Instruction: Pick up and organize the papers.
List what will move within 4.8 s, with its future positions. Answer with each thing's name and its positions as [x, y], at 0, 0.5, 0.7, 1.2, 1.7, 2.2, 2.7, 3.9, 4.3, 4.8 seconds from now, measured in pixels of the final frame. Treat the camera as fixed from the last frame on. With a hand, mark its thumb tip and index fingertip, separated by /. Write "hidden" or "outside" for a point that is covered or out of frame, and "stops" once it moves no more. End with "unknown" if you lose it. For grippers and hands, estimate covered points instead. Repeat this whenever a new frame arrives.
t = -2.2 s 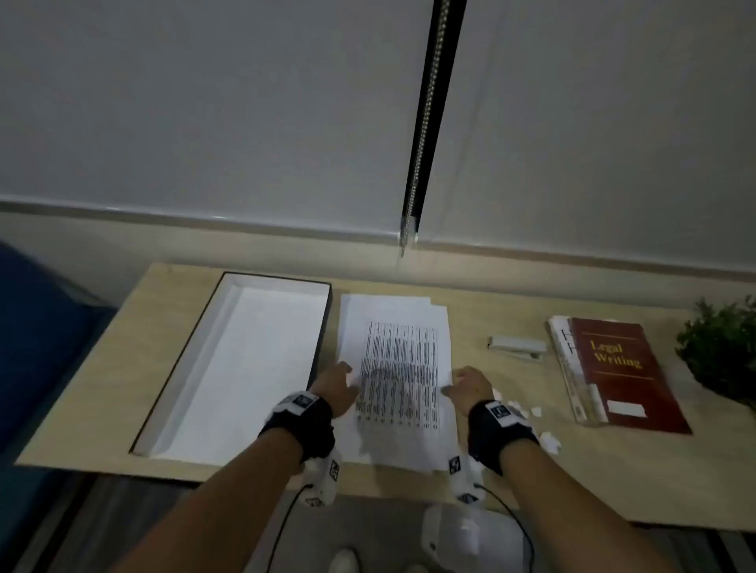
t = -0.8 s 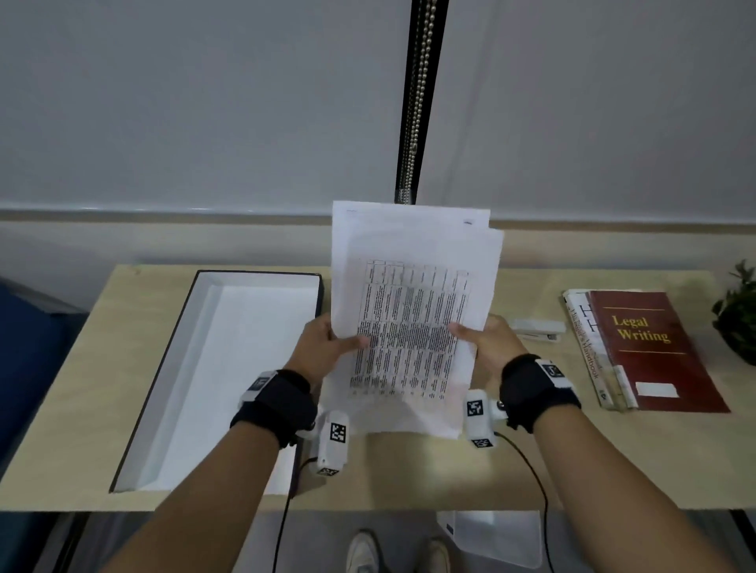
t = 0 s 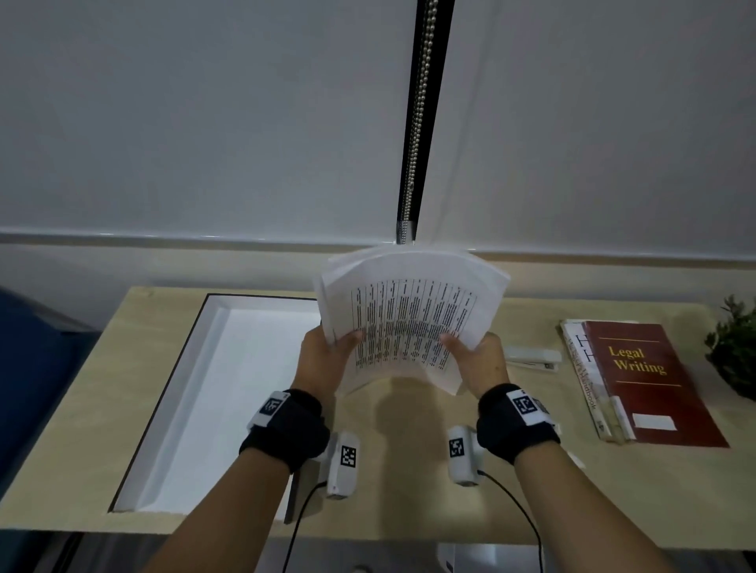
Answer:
stack of printed papers: [409, 317] [369, 304] [392, 314] [431, 337] [421, 343] [423, 334] [426, 337] [424, 352] [422, 347] [434, 367]
left hand: [356, 333]/[358, 323] [333, 318]/[327, 337] [353, 345]/[364, 357] [352, 338]/[346, 330] [348, 362]/[356, 359] [340, 331]/[340, 333] [392, 264]/[391, 259] [358, 314]/[357, 270] [347, 301]/[344, 269] [361, 300]/[357, 281]
right hand: [443, 332]/[442, 329] [474, 341]/[474, 341] [461, 340]/[461, 324] [512, 322]/[513, 310] [481, 353]/[492, 343] [511, 334]/[516, 317] [456, 296]/[449, 304] [457, 345]/[456, 338] [460, 342]/[460, 335] [476, 344]/[475, 337]

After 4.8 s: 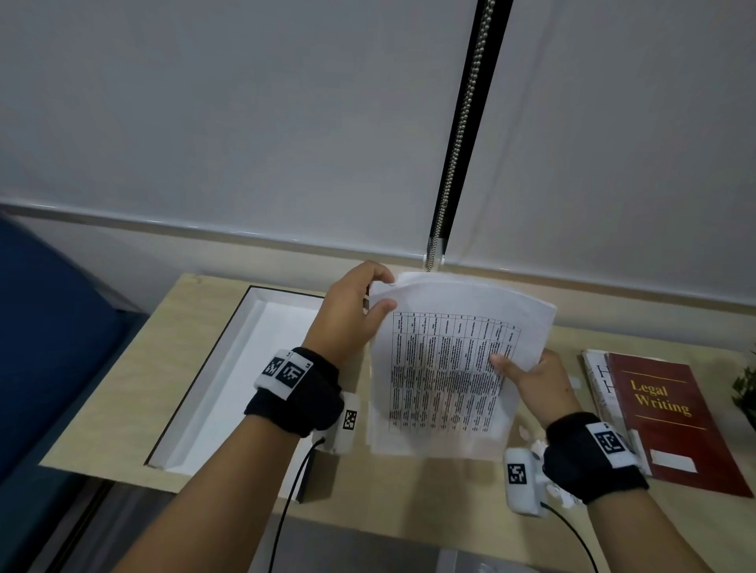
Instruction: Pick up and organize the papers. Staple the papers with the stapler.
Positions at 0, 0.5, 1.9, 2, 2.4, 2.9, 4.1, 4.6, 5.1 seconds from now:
stack of printed papers: [451, 366] [447, 383] [451, 315] [454, 319] [442, 332] [442, 332] [438, 329] [434, 324] [426, 333]
left hand: [391, 298]/[390, 280] [390, 306]/[383, 297] [392, 264]/[392, 228] [396, 272]/[399, 240] [391, 280]/[394, 268] [393, 271]/[383, 281] [407, 287]/[409, 280] [403, 293]/[404, 283] [406, 290]/[406, 285]
right hand: [493, 352]/[493, 345] [485, 366]/[487, 355] [489, 329]/[491, 325] [485, 335]/[489, 326] [478, 339]/[476, 333] [482, 332]/[480, 331] [487, 320]/[492, 310] [478, 271]/[483, 244] [413, 262]/[411, 272]

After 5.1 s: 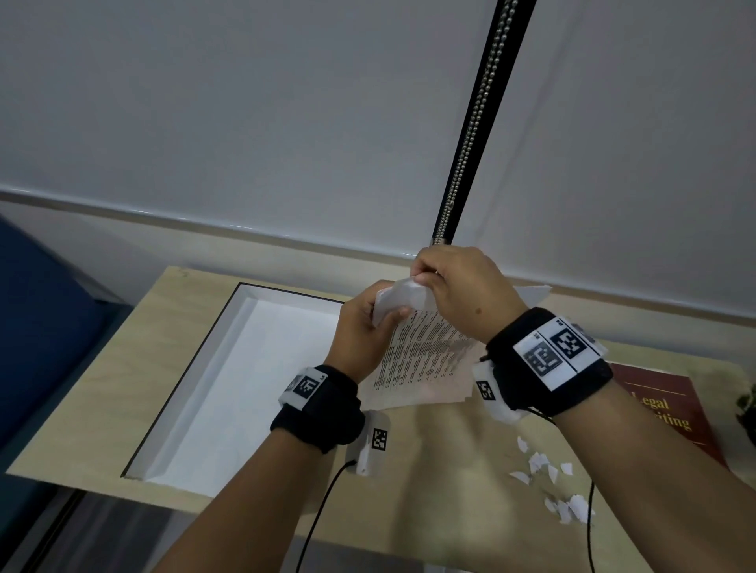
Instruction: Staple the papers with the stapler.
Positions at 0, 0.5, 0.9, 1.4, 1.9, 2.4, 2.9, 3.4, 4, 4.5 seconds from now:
stack of printed papers: [431, 348] [431, 436] [408, 464] [404, 458] [408, 454] [411, 456] [411, 441] [454, 323] [446, 360] [450, 356]
left hand: [410, 301]/[409, 295] [410, 340]/[402, 305] [389, 377]/[387, 355] [393, 377]/[391, 376] [398, 371]/[378, 368] [391, 363]/[371, 353] [377, 347]/[376, 351] [411, 302]/[419, 294] [412, 337]/[408, 322] [401, 329]/[393, 310]
right hand: [419, 271]/[416, 282] [419, 306]/[418, 307] [405, 351]/[405, 352] [408, 347]/[406, 348] [405, 352]/[401, 353] [406, 354]/[403, 336] [442, 389]/[446, 377] [509, 320]/[516, 300] [482, 363]/[497, 345] [475, 369]/[487, 357]

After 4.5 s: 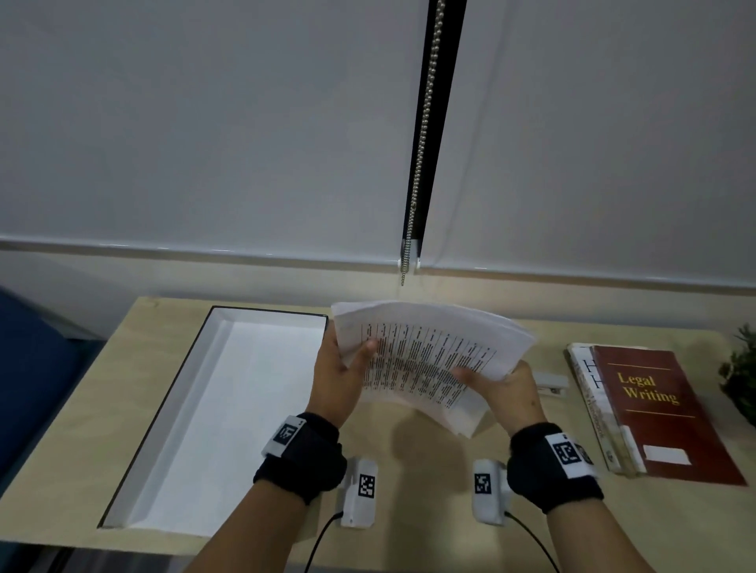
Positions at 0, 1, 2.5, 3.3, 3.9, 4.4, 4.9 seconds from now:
stack of printed papers: [428, 360] [425, 350] [406, 328] [434, 339] [435, 348] [430, 358] [437, 314]
left hand: [375, 338]/[366, 319] [371, 311]/[355, 257] [349, 278]/[358, 255] [321, 349]/[322, 329] [367, 352]/[361, 347] [365, 362]/[366, 348] [387, 271]/[384, 272]
right hand: [454, 371]/[465, 357] [492, 307]/[513, 263] [462, 348]/[464, 344] [516, 350]/[510, 336] [506, 361]/[512, 351] [506, 365]/[510, 354] [486, 330]/[516, 262]

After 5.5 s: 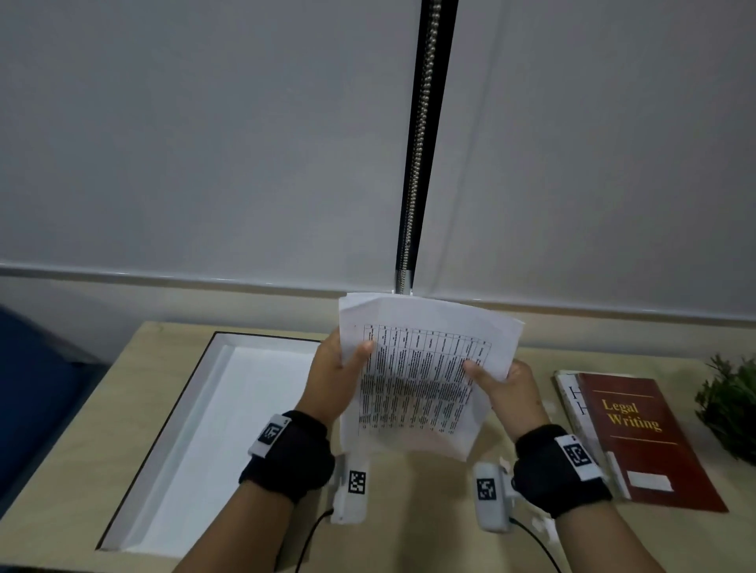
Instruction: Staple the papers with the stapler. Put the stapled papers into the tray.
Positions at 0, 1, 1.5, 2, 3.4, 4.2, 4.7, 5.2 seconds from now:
stack of printed papers: [419, 376] [420, 377] [420, 376] [392, 366] [425, 424] [419, 460] [391, 460] [375, 461]
white stapler: hidden [530, 405] [530, 405] [530, 405] [483, 296] [494, 309] [532, 358] hidden
left hand: [373, 340]/[378, 329] [364, 341]/[347, 312] [351, 336]/[361, 322] [339, 337]/[346, 347] [399, 385]/[397, 410] [422, 440]/[424, 430] [361, 423]/[359, 421] [341, 436]/[348, 439]
right hand: [464, 363]/[461, 353] [444, 390]/[454, 382] [442, 391]/[451, 377] [435, 385]/[433, 360] [471, 264]/[487, 258] [475, 264]/[477, 283] [529, 338]/[545, 334] [503, 386]/[523, 379]

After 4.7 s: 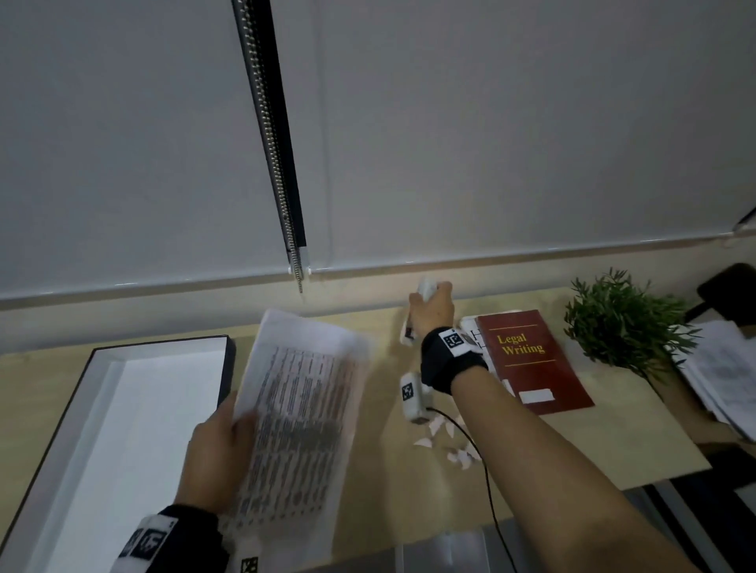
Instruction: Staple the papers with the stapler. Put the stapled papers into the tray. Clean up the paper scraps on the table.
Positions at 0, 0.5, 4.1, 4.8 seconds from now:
stack of printed papers: [298, 435] [277, 449] [202, 444] [202, 444]
white stapler: [418, 310] hidden [438, 359] [438, 359]
white plastic bin: [444, 554] hidden [483, 548] [490, 558]
left hand: [255, 407]/[258, 405] [238, 425]/[245, 426] [458, 549]/[458, 552] [494, 490]/[498, 466]
right hand: [418, 292]/[433, 286] [413, 341]/[431, 331] outside outside/[490, 569]

